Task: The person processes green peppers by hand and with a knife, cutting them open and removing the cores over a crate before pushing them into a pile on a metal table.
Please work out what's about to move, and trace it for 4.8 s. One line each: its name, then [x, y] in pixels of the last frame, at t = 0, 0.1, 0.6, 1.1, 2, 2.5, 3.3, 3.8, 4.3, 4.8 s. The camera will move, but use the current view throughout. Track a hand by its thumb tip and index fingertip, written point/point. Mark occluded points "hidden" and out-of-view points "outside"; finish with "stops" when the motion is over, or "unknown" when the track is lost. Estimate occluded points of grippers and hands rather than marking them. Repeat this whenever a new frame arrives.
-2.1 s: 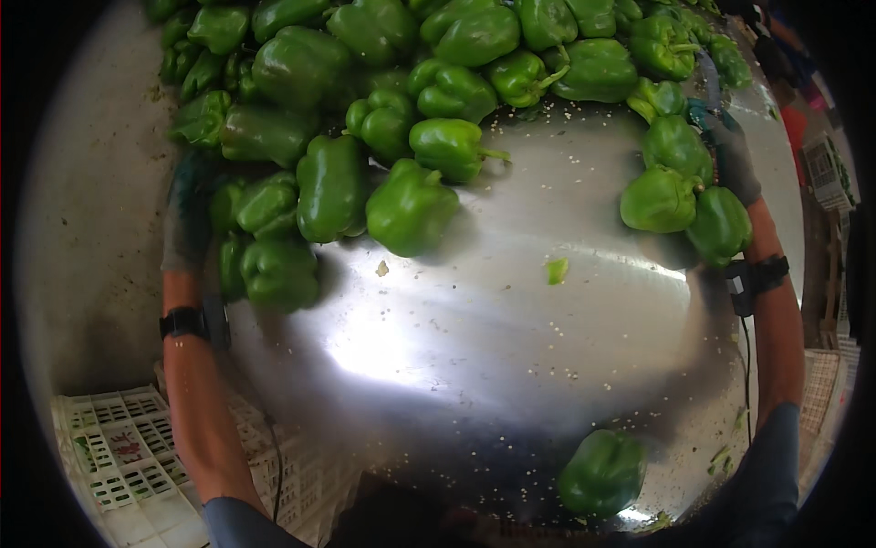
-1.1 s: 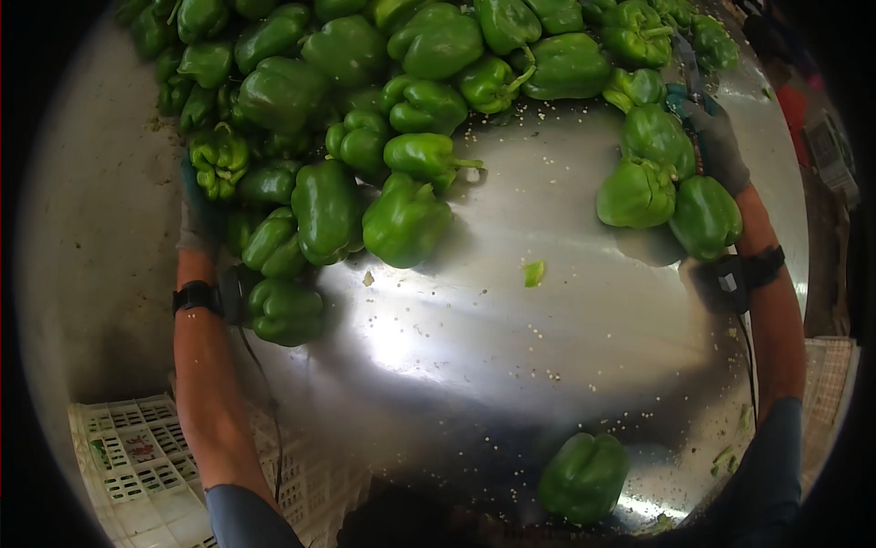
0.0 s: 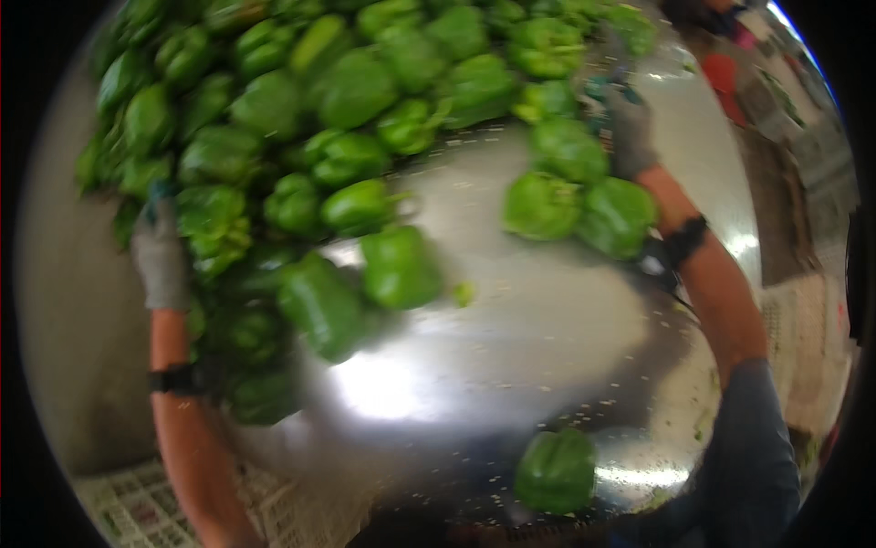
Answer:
curved knife: [617, 68] [604, 60] [557, 84] [582, 120] [671, 100] [687, 62] [576, 104] [634, 129] [636, 120] [729, 210]
bright green bell pepper: [616, 216] [594, 217] [591, 216] [596, 236] [676, 379] [696, 415] stops
long green bell pepper: [323, 306] [302, 323] [302, 323] [366, 384] [473, 508] stops
green bell pepper: [401, 266] [370, 278] [370, 278] [426, 325] [539, 504] stops
round green bell pepper: [542, 205] [516, 210] [509, 226] [529, 289] [646, 342] [659, 424] stops
large long green bell pepper: hidden hidden hidden [454, 219] [425, 349] [425, 349] [425, 349] [497, 387] [515, 404] [515, 404]
large blocky green bell pepper: hidden hidden hidden hidden [486, 233] [486, 233] [471, 247] [556, 280] [564, 287] [564, 287]
left hand: [156, 206]/[154, 200] [146, 224]/[140, 206] [166, 196]/[186, 180] [250, 206]/[266, 183] [225, 254]/[212, 217] [140, 281]/[140, 271] [229, 289]/[227, 265] [292, 251]/[272, 225] [156, 345]/[149, 340] [212, 339]/[193, 319]
right hand: [596, 80]/[587, 82] [582, 71]/[574, 75] [541, 33]/[529, 35] [541, 78]/[520, 78] [658, 117]/[641, 108] [659, 79]/[653, 77] [569, 147]/[557, 135] [621, 173]/[600, 161] [623, 150]/[599, 140] [645, 135]/[628, 138]

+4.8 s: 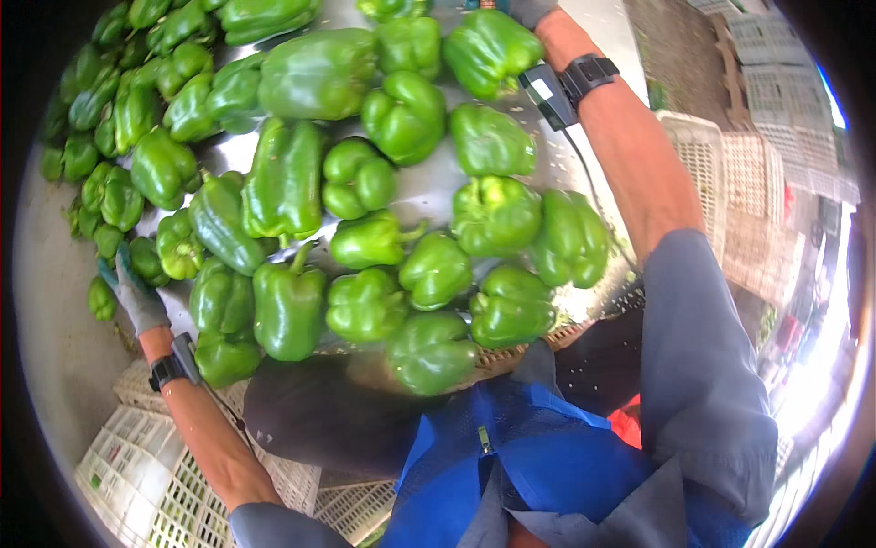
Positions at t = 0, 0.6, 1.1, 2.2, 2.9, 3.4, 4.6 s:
curved knife: outside [713, 151] [464, 382] [480, 338] [545, 292] [583, 295] [554, 313]
dark green bell pepper: [227, 356] [227, 356] [246, 352] [287, 372] [466, 437] [545, 302] [561, 282]
left hand: [117, 253]/[104, 246] [133, 284]/[138, 258] [165, 361]/[171, 340] [267, 342]/[253, 300] [410, 438]/[372, 363] [547, 324]/[525, 287] [562, 312]/[533, 267]
right hand: outside [668, 175]/[656, 156] [448, 396]/[458, 370] [478, 369]/[490, 350] [524, 348]/[508, 318] [565, 341]/[570, 312] [554, 324]/[563, 306]

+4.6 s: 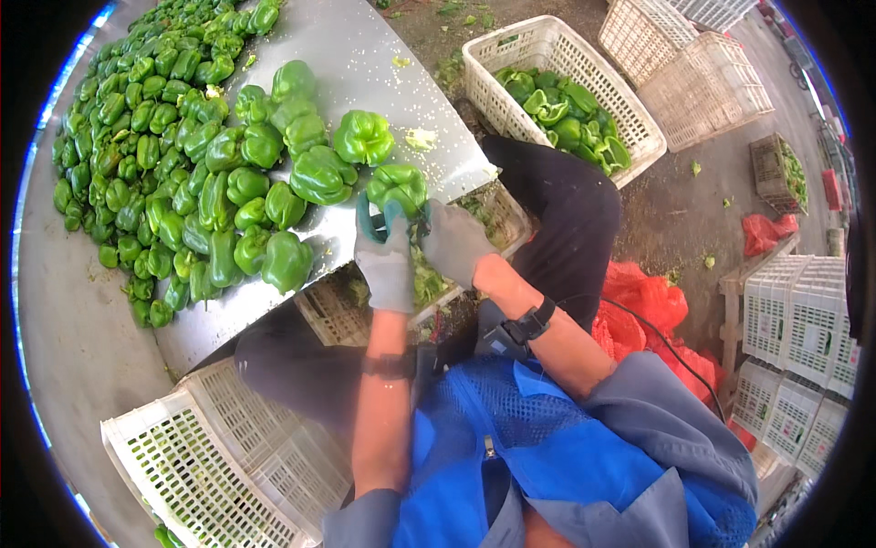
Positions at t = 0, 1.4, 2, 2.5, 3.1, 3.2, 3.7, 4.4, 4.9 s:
curved knife: [423, 223] [368, 225] [447, 193] [438, 249] [469, 237] [443, 257] [470, 214] [399, 144] [400, 164]
dark green bell pepper: [396, 190] [371, 249] [396, 269] [396, 266] [421, 260] [420, 263] [385, 241] hidden hidden
green pepper half: hidden [391, 176] [391, 176] [391, 176] [391, 176] [391, 176] [391, 176] [388, 177] [413, 233]
left hand: [398, 207]/[373, 192] [367, 247]/[372, 233] [362, 261]/[396, 237] [358, 259]/[404, 239] [401, 260]/[436, 238] [400, 254]/[435, 235] [380, 217]/[401, 199] [358, 215]/[343, 200] [375, 221]/[395, 201]
right hand: [426, 231]/[433, 216] [405, 248]/[391, 222] [449, 249]/[432, 237] [432, 257]/[431, 225] [446, 243]/[460, 222] [433, 265]/[441, 241] [454, 249]/[455, 250] [409, 178]/[424, 162] [425, 211]/[417, 203]

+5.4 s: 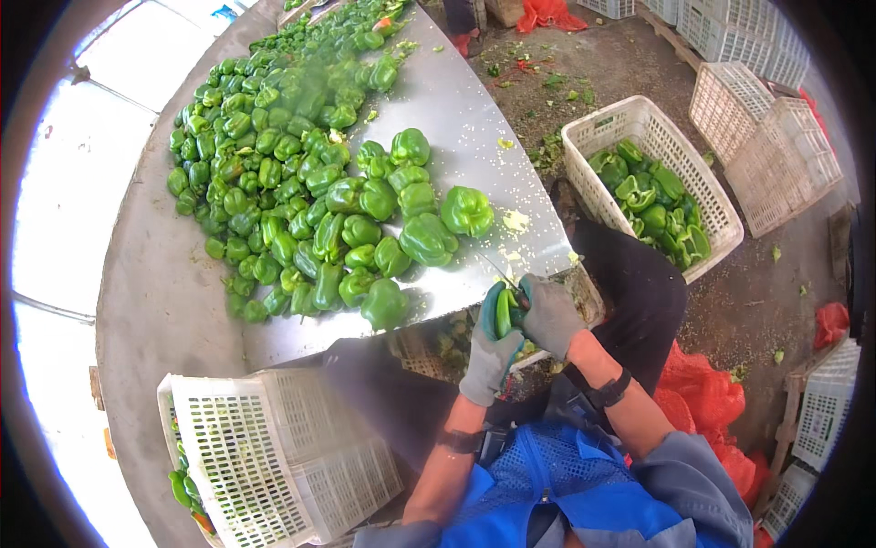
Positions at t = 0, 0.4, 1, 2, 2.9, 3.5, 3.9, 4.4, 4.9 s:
curved knife: [508, 281] [550, 244] [533, 245] [663, 174] [520, 274] [501, 258] [487, 248] [494, 253] [501, 258]
bright green bell pepper: [467, 212] [467, 212] [467, 212] [466, 201] [498, 242] [486, 257] [461, 276] [470, 289] [489, 305]
green pepper half: [508, 312] [500, 305] [450, 294] hidden hidden hidden hidden hidden hidden
left hand: [516, 328]/[496, 284] [494, 324]/[492, 281] [474, 308]/[444, 266] [462, 225]/[453, 175] [505, 267]/[468, 226] [482, 256]/[460, 241] [466, 284]/[455, 262] [470, 292]/[454, 267] [483, 303]/[485, 276]
right hand: [516, 303]/[523, 295] [538, 282]/[548, 284] [526, 280]/[538, 276] [644, 201]/[650, 200] [522, 285]/[531, 275] [513, 288]/[518, 278] [491, 276]/[502, 288] [483, 289]/[493, 277] [503, 306]/[520, 292]

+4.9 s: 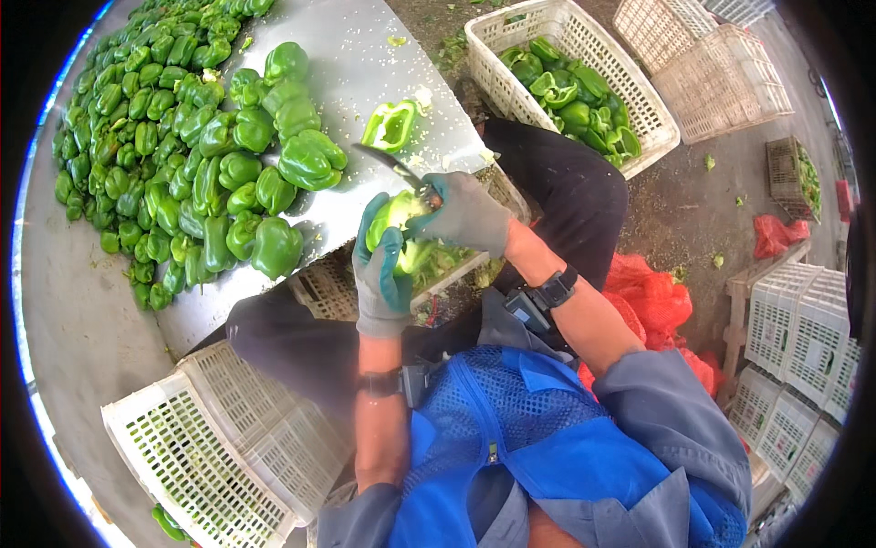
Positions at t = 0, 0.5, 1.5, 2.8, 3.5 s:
curved knife: [404, 171] [426, 174] [439, 146] [475, 208] [479, 160]
bright green bell pepper: [397, 230] [421, 237] [442, 243] [418, 245] [360, 214]
left hand: [389, 228]/[387, 195] [412, 231]/[410, 200] [422, 240]/[427, 210] [393, 238]/[395, 209] [388, 208]/[350, 172]
right hand: [415, 228]/[433, 208] [434, 227]/[447, 214] [439, 195]/[441, 192] [457, 214]/[471, 205] [472, 202]/[477, 190]

